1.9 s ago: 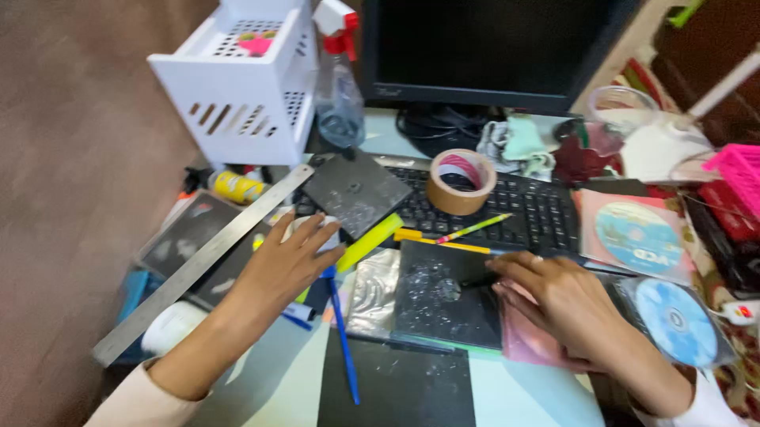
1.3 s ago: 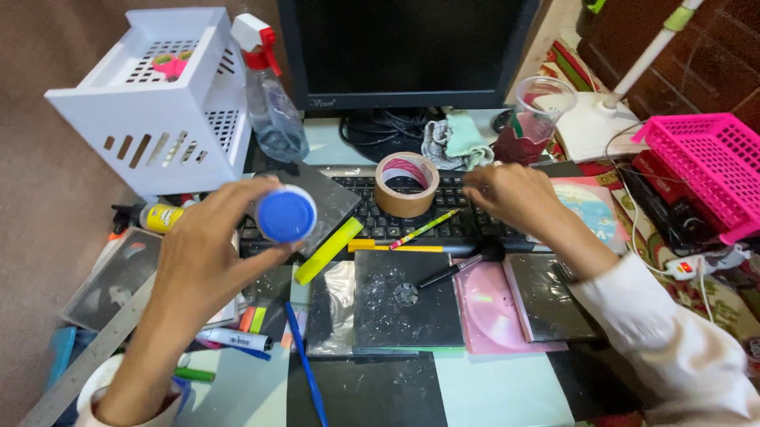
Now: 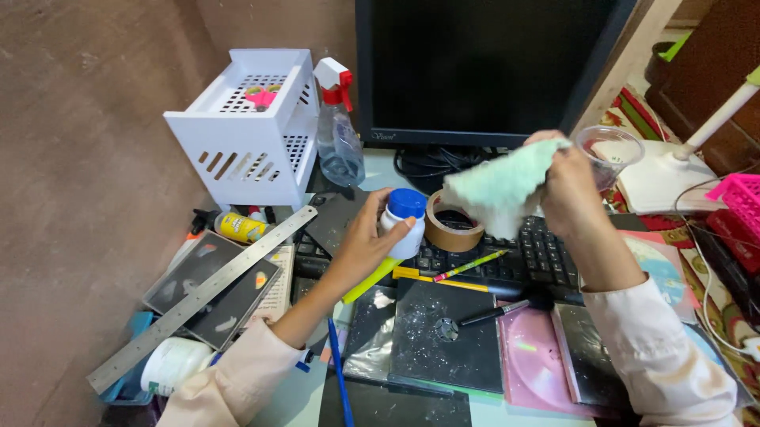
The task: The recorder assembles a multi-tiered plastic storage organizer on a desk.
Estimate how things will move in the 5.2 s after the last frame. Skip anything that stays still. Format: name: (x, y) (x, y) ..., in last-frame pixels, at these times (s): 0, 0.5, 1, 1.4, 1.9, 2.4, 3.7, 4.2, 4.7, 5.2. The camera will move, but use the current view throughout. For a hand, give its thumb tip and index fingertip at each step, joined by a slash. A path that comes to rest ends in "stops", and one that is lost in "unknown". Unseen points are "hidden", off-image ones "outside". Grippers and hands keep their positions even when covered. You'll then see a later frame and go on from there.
small white bottle with blue cap: (403, 223) (402, 238) (409, 250) stops
pale green cloth: (501, 187) (452, 251) (420, 237) (334, 186) (296, 180) (283, 204) (296, 245) hidden hidden hidden
pink-handled scissors: (261, 97) (261, 97) (261, 97) (261, 97) (261, 97) (241, 76) (313, 108) (374, 170) (353, 218) (333, 203)
white perforated organizer tray with rounded rim: (252, 93) (252, 93) (252, 93) (256, 87) (250, 94) (225, 62) (271, 76) (323, 127) (275, 167) (261, 166)
white perforated organizer tray with corner sockets: (283, 164) (283, 164) (283, 164) (281, 168) (256, 193) (248, 178) hidden (293, 222) (269, 230) (238, 241)
white slotted organizer side panel: (235, 164) (235, 164) (235, 164) (252, 167) (257, 172) (253, 161) (349, 213) hidden hidden hidden
left hand: (411, 221)/(396, 192) (409, 243)/(391, 198) (282, 165)/(255, 125) (237, 155)/(227, 108) (236, 152)/(227, 116) (224, 147)/(214, 108) (298, 215)/(289, 168) (166, 214)/(192, 180) (292, 239)/(304, 210) (300, 227)/(300, 202)
right hand: (544, 149)/(536, 140) (436, 195)/(429, 205) (398, 179)/(397, 197) (331, 148)/(337, 163) (291, 116)/(299, 137) (291, 132)/(296, 166) (339, 174)/(334, 152) (399, 168)/(390, 156) (381, 138)/(373, 136) (370, 136)/(359, 121)

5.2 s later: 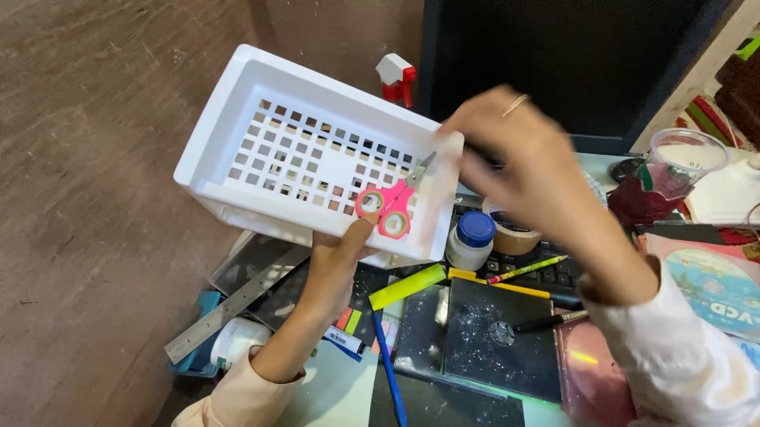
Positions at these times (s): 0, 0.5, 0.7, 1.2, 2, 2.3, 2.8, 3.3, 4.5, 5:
pink-handled scissors: (395, 199) (382, 204) (376, 199) (378, 199) (511, 180) (507, 289) (507, 293) (508, 301) stops
white perforated organizer tray with rounded rim: (325, 160) (320, 161) (320, 158) (328, 154) (323, 154) (331, 152) (359, 144) (375, 143) (431, 147) (432, 124)
white perforated organizer tray with corner sockets: (303, 231) (292, 236) (293, 235) (299, 228) (312, 237) (330, 239) (345, 233) (334, 225) (337, 233) (345, 240)
white slotted organizer side panel: hidden (205, 214) (206, 213) (212, 201) (215, 215) (239, 228) (252, 217) (255, 200) (310, 103) (319, 97)
white slotted organizer side panel: hidden (416, 248) (411, 250) (413, 255) (427, 238) (435, 226) (458, 233) hidden (426, 216) (430, 227)
left hand: (369, 221)/(365, 197) (388, 225)/(382, 202) (385, 223)/(380, 202) (389, 225)/(380, 196) (379, 199)/(374, 178) (386, 183)/(387, 167) (420, 195)/(409, 171) (444, 217)/(430, 184) (341, 157)/(356, 116) (365, 146)/(396, 96)
right hand: (460, 134)/(450, 119) (412, 222)/(379, 182) (401, 220)/(373, 185) (399, 205)/(380, 179) (517, 220)/(512, 161) (525, 313)/(506, 271) (526, 294)/(515, 263) (452, 263)/(434, 204) (468, 229)/(473, 211) (422, 148)/(465, 45)

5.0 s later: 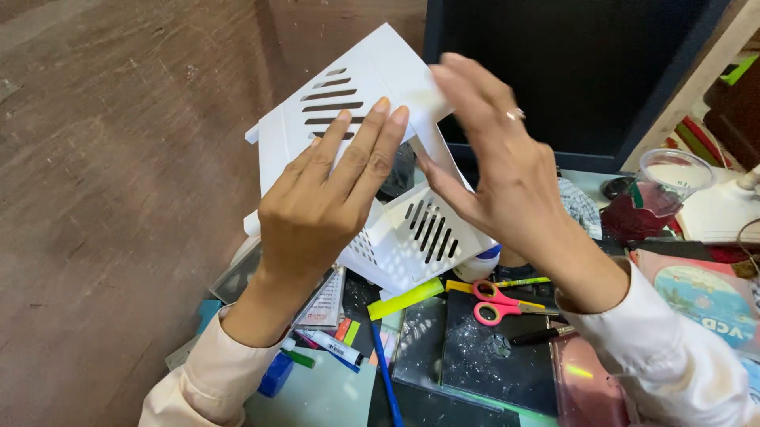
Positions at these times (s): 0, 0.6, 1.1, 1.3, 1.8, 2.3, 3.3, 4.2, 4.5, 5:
white perforated organizer tray with rounded rim: (433, 136) (435, 126) (451, 75) (414, 85) (390, 100) (435, 153) (446, 170) (441, 168) (426, 172) (412, 187)
white perforated organizer tray with corner sockets: (350, 243) (359, 239) (353, 234) (318, 266) (313, 261) (310, 268) (312, 203) (315, 189) (328, 214) (338, 277)
white slotted organizer side panel: (330, 109) (343, 103) (367, 118) (351, 173) (343, 186) (383, 226) (405, 268) (398, 264) (418, 280) (421, 316)
white slotted organizer side panel: (431, 231) (432, 232) (433, 216) (435, 221) hidden hidden (370, 153) (372, 148) (355, 135) (333, 156)
left hand: (370, 156)/(401, 109) (381, 143)/(414, 95) (344, 137)/(317, 64) (324, 94)/(330, 96) (315, 92)/(304, 69) (399, 155)/(368, 108) (441, 231)/(440, 166) (415, 231)/(412, 174) (425, 279)/(428, 227) (341, 139)/(332, 107)
right hand: (424, 158)/(465, 66) (431, 100)/(419, 79) (477, 105)/(464, 95) (439, 138)/(446, 130) (445, 170)/(467, 117) (501, 232)/(460, 167) (448, 219)/(447, 169) (467, 256)/(472, 228) (477, 269)/(476, 245) (492, 274)/(484, 252)

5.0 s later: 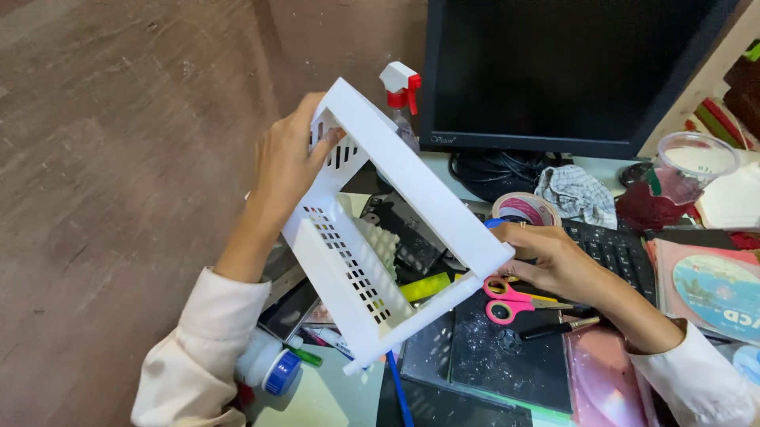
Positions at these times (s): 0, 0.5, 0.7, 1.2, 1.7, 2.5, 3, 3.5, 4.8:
white perforated organizer tray with rounded rim: (416, 178) (442, 167) (447, 177) (451, 191) (440, 200) (453, 183) (450, 178) (463, 188) (531, 171)
white perforated organizer tray with corner sockets: (342, 273) (354, 265) (355, 267) (356, 275) (354, 279) (349, 262) (355, 276) (354, 286) (332, 280)
white slotted organizer side panel: (427, 311) (450, 294) (450, 294) (448, 300) (446, 298) (462, 295) (457, 302) (463, 317) (456, 293)
white slotted organizer side panel: (332, 148) (356, 138) (358, 138) (358, 136) (356, 137) (333, 135) (338, 143) (344, 149) (307, 138)
left hand: (340, 131)/(330, 97) (349, 104)/(346, 99) (349, 102)/(355, 83) (339, 111)/(348, 91) (337, 107)/(343, 97) (294, 93)/(329, 98) (334, 144)/(348, 156) (357, 143)/(368, 158) (319, 134)/(336, 146)
right hand: (501, 266)/(492, 244) (466, 113)/(443, 92) (378, 121)/(374, 71) (370, 110)/(365, 91) (371, 96)/(369, 95) (385, 97)/(380, 81) (390, 130)/(371, 90) (394, 129)/(374, 141) (493, 148)/(494, 143)

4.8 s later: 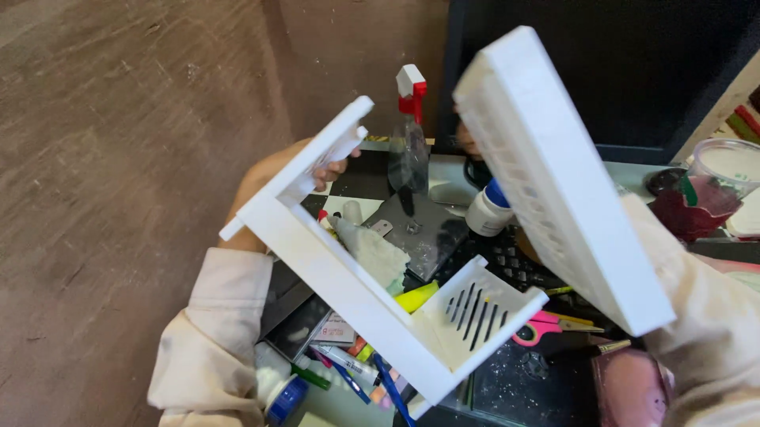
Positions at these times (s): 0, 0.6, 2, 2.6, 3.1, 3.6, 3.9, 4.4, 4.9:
white perforated organizer tray with rounded rim: (558, 184) (602, 298) (583, 359) stops
white perforated organizer tray with corner sockets: (347, 297) (318, 289) (312, 291) (329, 210) (339, 200) (334, 211) (318, 223) (342, 238) (354, 236)
white slotted organizer side panel: (477, 313) (447, 301) (437, 307) (418, 297) (423, 291) (419, 316) (422, 294) (424, 277) (428, 254)
white slotted organizer side panel: (323, 148) (289, 166) (276, 167) (353, 114) (369, 112) (364, 125) (334, 117) (347, 137) (355, 147)
left hand: (335, 144)/(352, 156) (298, 163)/(328, 145) (246, 102)/(265, 100) (399, 316)/(365, 245) (398, 308)/(388, 290) (407, 333)/(386, 311) (392, 325)/(373, 310) (386, 317)/(358, 298) (387, 322)/(359, 282)
right hand: (516, 159)/(515, 152) (563, 187)/(575, 173) (467, 310)/(456, 296) (448, 300)/(450, 280) (449, 298)/(452, 277) (433, 315)/(425, 302) (442, 313)/(448, 295) (469, 287)/(454, 239) (473, 246)/(453, 236)

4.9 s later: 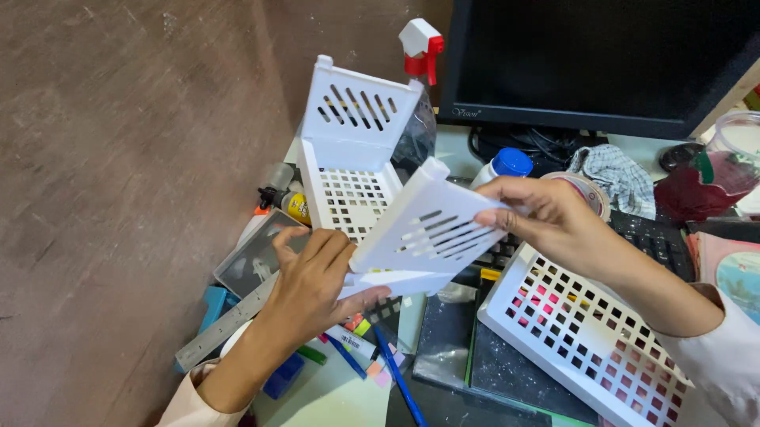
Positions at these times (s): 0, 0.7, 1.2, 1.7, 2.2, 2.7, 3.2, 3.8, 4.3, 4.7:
white perforated organizer tray with corner sockets: (354, 208) (350, 220) (350, 227) (370, 238) (377, 237) (372, 236) (369, 233) (368, 238) (376, 247) (392, 246)
white slotted organizer side panel: (437, 229) (496, 178) (511, 244) (510, 262) stops
white slotted organizer side panel: (356, 108) (340, 108) (330, 92) (368, 99) (398, 104) (389, 102) (380, 102) (368, 102) (384, 96) (392, 111)
left hand: (388, 300)/(358, 257) (368, 300)/(339, 279) (373, 335)/(341, 316) (401, 349)/(369, 337) (398, 363)/(372, 331) (315, 157)/(307, 134) (324, 132)/(326, 124) (313, 136)/(324, 131) (324, 145)/(329, 144) (328, 159)/(334, 154)
right hand: (484, 222)/(462, 211) (550, 203)/(541, 183) (517, 283)/(507, 248) (441, 173)/(437, 117) (419, 97)/(424, 91) (414, 91)/(424, 87) (391, 96)/(406, 92) (389, 101)/(400, 95) (391, 77)/(400, 77) (365, 129)/(353, 119)

